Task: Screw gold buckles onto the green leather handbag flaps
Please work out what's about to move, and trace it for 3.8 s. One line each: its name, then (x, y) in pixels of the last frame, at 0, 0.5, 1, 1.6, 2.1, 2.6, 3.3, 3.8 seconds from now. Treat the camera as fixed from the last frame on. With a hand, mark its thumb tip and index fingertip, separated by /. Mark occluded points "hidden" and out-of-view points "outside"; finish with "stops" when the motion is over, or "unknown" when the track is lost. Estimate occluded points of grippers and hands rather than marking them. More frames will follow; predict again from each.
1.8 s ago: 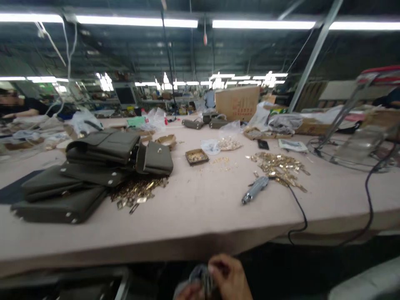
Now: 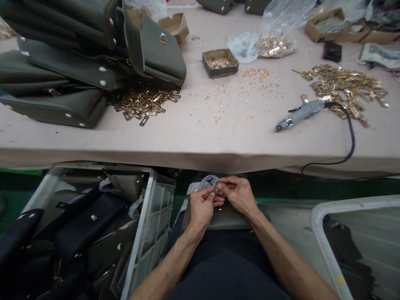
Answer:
green leather handbag: (224, 217) (224, 218) (227, 218) (231, 217) stops
right hand: (219, 187)/(217, 183) (220, 187)/(219, 184) (219, 187)/(216, 183) (220, 187)/(217, 184) (223, 187)/(216, 185) (223, 189)/(216, 187) (223, 193)/(218, 190) (224, 194)/(219, 188)

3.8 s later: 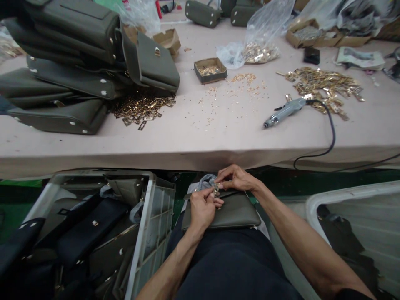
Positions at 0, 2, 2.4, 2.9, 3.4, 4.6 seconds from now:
grey electric screwdriver: (286, 112) (305, 121) (276, 122) (273, 121) (274, 120) (287, 128)
green leather handbag: (228, 212) hidden (227, 199) (227, 197) (227, 198) (224, 208)
right hand: (220, 188)/(214, 184) (311, 104)/(313, 108) (284, 101)/(283, 112) (281, 102)/(281, 111) (280, 102)/(281, 111) (295, 109)/(297, 116)

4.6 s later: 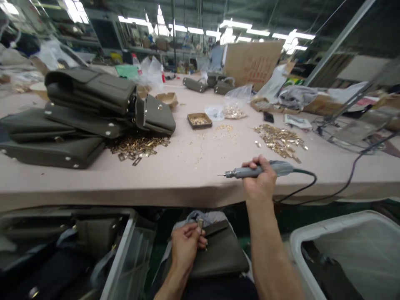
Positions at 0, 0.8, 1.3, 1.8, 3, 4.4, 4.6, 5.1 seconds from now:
grey electric screwdriver: (258, 171) (233, 209) (229, 210) (226, 214) (257, 164) (247, 163) stops
green leather handbag: (214, 253) (213, 257) (213, 259) (212, 262) (219, 247) (218, 239) stops
right hand: (260, 157)/(264, 162) (220, 197)/(224, 198) (215, 198)/(219, 198) (206, 210)/(213, 208) (257, 151)/(260, 155) (249, 151)/(251, 155) stops

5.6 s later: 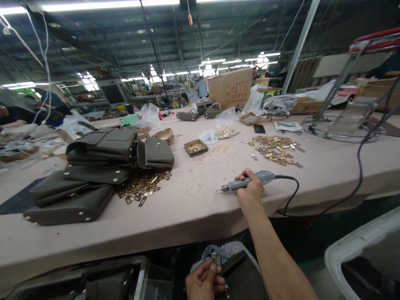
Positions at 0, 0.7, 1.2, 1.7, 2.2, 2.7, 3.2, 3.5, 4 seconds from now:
grey electric screwdriver: (248, 182) (254, 184) (254, 183) (254, 183) (254, 184) (260, 195) (236, 243) (229, 244) (218, 250)
green leather handbag: (238, 277) (240, 281) (240, 280) (240, 280) (240, 280) (237, 291) outside outside outside
gold buckle: (214, 259) (214, 259) (214, 258) (214, 258) (214, 258) (215, 258) (214, 260) (214, 261) (215, 267)
right hand: (246, 169)/(250, 173) (252, 171)/(256, 175) (252, 171)/(256, 175) (252, 170)/(256, 175) (252, 171)/(257, 174) (255, 184)/(260, 185) (222, 234)/(226, 232) (216, 237)/(218, 236) (201, 260)/(204, 255)

